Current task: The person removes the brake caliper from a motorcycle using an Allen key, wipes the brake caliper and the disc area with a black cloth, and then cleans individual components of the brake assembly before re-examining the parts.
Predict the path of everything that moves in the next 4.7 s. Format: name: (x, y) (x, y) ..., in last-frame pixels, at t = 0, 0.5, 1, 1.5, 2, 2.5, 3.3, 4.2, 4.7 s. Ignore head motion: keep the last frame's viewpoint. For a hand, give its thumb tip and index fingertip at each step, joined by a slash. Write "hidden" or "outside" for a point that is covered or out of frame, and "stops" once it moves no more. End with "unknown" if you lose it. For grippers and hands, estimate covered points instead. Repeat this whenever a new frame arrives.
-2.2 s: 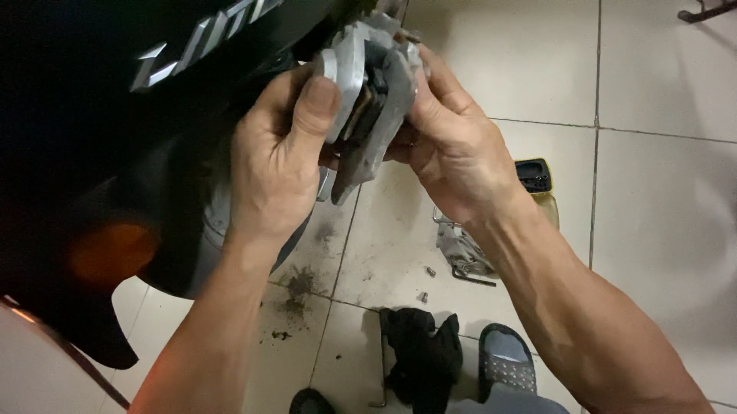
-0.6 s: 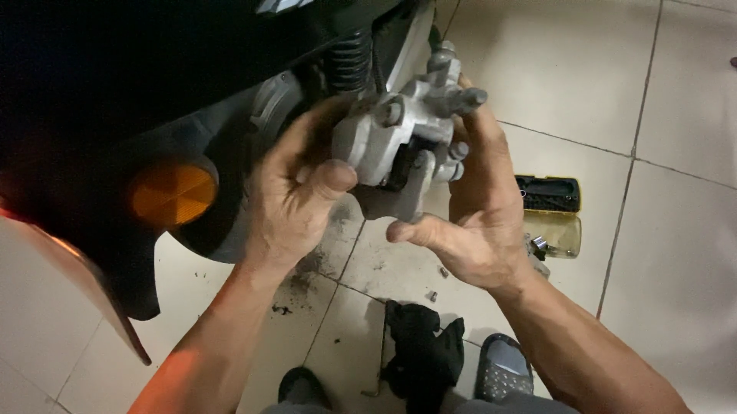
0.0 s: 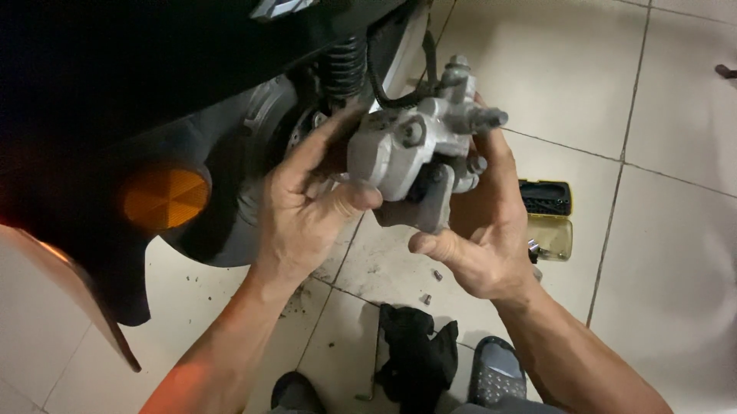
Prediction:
silver brake caliper: (420, 155) (436, 185) (451, 201) (454, 204) (455, 204) (450, 205) (449, 208) (428, 220) (396, 215)
left hand: (374, 198)/(362, 111) (416, 231)/(370, 129) (450, 239)/(412, 170) (459, 242)/(450, 200) (459, 242)/(421, 170) (454, 244)/(409, 170) (457, 254)/(406, 174) (448, 278)/(390, 189) (424, 269)/(355, 175)
right hand: (424, 245)/(471, 104) (445, 260)/(498, 189) (445, 244)/(465, 181) (452, 247)/(459, 206) (453, 249)/(457, 214) (461, 255)/(459, 204) (483, 231)/(469, 198) (429, 263)/(449, 201) (416, 278)/(432, 201)

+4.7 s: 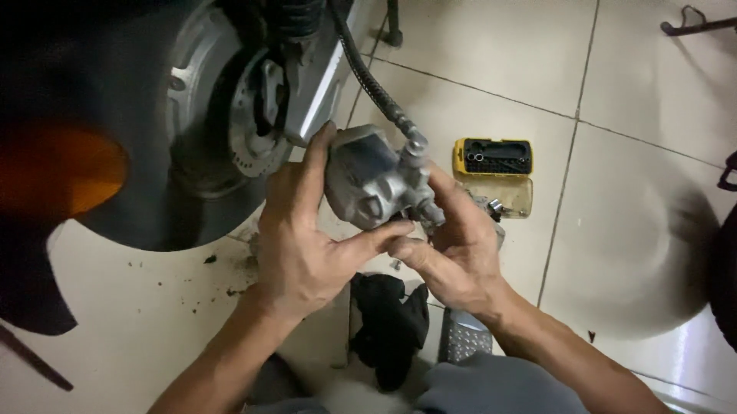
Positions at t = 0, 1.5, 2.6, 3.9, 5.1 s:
silver brake caliper: (374, 178) (322, 165) (291, 124) (271, 102) (431, 77)
left hand: (407, 238)/(322, 132) (341, 240)/(300, 130) (257, 195)/(284, 107) (234, 160)/(257, 97) (388, 132)/(365, 6)
right hand: (401, 249)/(414, 160) (382, 216)/(386, 190) (372, 150)/(362, 120) (336, 163)/(332, 154) (410, 160)/(417, 65)

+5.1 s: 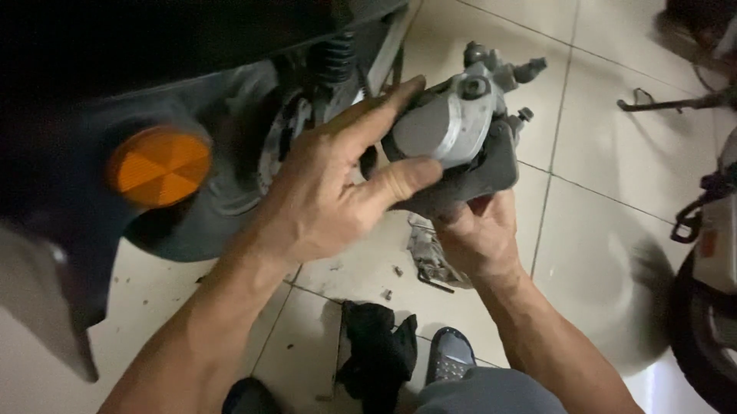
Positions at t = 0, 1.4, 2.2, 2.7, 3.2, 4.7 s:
silver brake caliper: (458, 132) (386, 165) (426, 176) (400, 210) (383, 224) (365, 233)
black cloth: (375, 351) (375, 351) (375, 351) (375, 351) (375, 351) (336, 246)
left hand: (433, 169)/(415, 79) (312, 200)/(322, 157) (372, 215)/(355, 184) (321, 216)/(336, 217) (321, 196)/(320, 174) (317, 235)/(312, 223)
right hand: (437, 192)/(441, 122) (364, 240)/(405, 154) (434, 225)/(413, 159) (416, 241)/(376, 226) (385, 241)/(374, 200) (372, 245)/(374, 195)

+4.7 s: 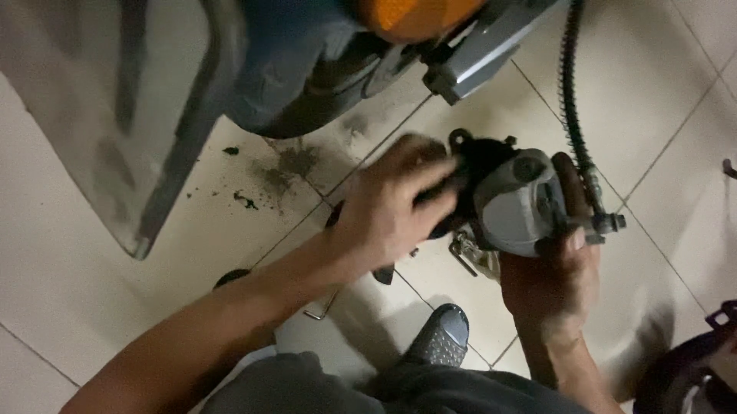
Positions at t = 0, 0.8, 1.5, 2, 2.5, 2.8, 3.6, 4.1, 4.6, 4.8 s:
silver brake caliper: (518, 202) (501, 200) (501, 195) (500, 206) (485, 205) (495, 206) (487, 200) (494, 209) (484, 197) (465, 200)
black cloth: (451, 195) (446, 141) (436, 245) (441, 257) (459, 152) (464, 163) (414, 128) (468, 166) (421, 223) (419, 256)
left hand: (454, 176)/(457, 159) (448, 133)/(442, 100) (445, 235)/(432, 215) (435, 260)/(435, 244) (445, 157)/(451, 130) (456, 173)/(470, 147) (392, 140)/(409, 98) (456, 166)/(480, 144) (395, 181)/(412, 187) (418, 210)/(426, 222)
right hand: (533, 224)/(552, 158) (548, 231)/(545, 169) (539, 231)/(549, 193) (543, 230)/(551, 169) (525, 225)/(535, 171) (507, 215)/(524, 177) (505, 215)/(536, 170) (547, 242)/(548, 168) (521, 235)/(536, 183) (499, 230)/(506, 188)

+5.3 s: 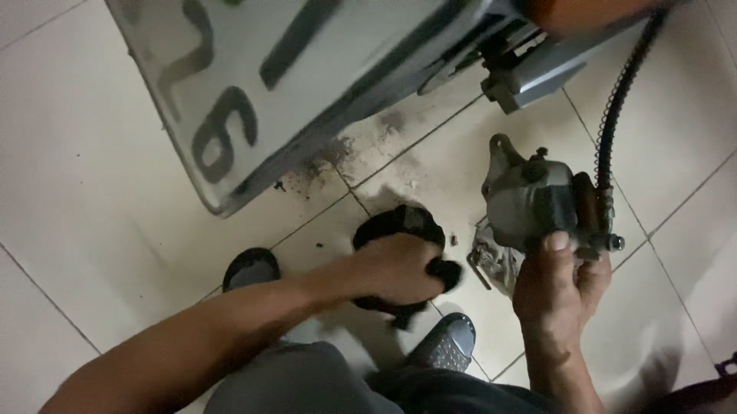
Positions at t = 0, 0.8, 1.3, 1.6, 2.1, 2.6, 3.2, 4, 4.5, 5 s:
silver brake caliper: (532, 205) (566, 218) outside outside outside outside outside outside outside outside
black cloth: (403, 262) (400, 279) (400, 279) (400, 279) (400, 279) (412, 269) (459, 241) (652, 185) (649, 205) (656, 194)
left hand: (441, 283)/(433, 263) (535, 188)/(526, 148) outside outside outside (468, 261)/(454, 217) (477, 248)/(516, 210) outside outside outside/(730, 198)
right hand: (560, 241)/(590, 202) (631, 238)/(625, 202) outside outside outside outside outside outside outside outside

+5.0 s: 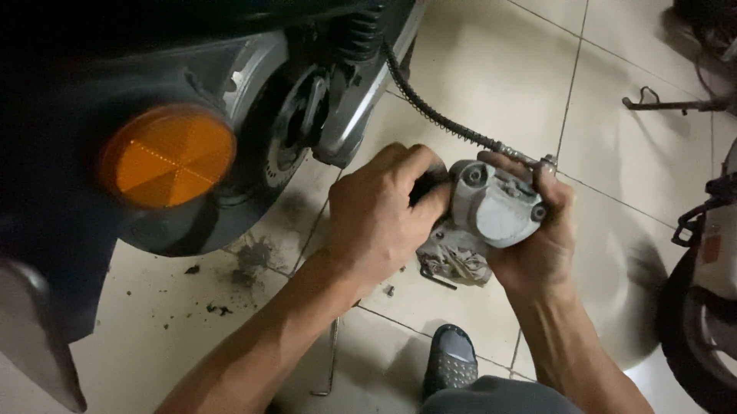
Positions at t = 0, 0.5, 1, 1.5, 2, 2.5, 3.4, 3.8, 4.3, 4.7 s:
silver brake caliper: (493, 207) (483, 208) (482, 203) (464, 211) (465, 208) (461, 215) (461, 214) (476, 205) (486, 211) (498, 196)
black cloth: (424, 187) (407, 190) (400, 194) (386, 202) (368, 197) (368, 201) (363, 248) (364, 258) (384, 258) (401, 305)
left hand: (450, 186)/(435, 180) (442, 180)/(418, 187) (430, 187)/(419, 182) (418, 198)/(397, 180) (421, 191)/(414, 181) (406, 212)/(407, 180) (416, 311)/(436, 311) (436, 367)/(436, 379) (411, 249)/(391, 265) (432, 345)/(427, 335)
right hand: (543, 172)/(484, 156) (532, 179)/(477, 160) (530, 177)/(479, 157) (511, 187)/(465, 171) (512, 183)/(468, 167) (509, 191)/(470, 170) (503, 188)/(468, 185) (524, 181)/(481, 163) (529, 177)/(482, 162) (548, 161)/(505, 151)

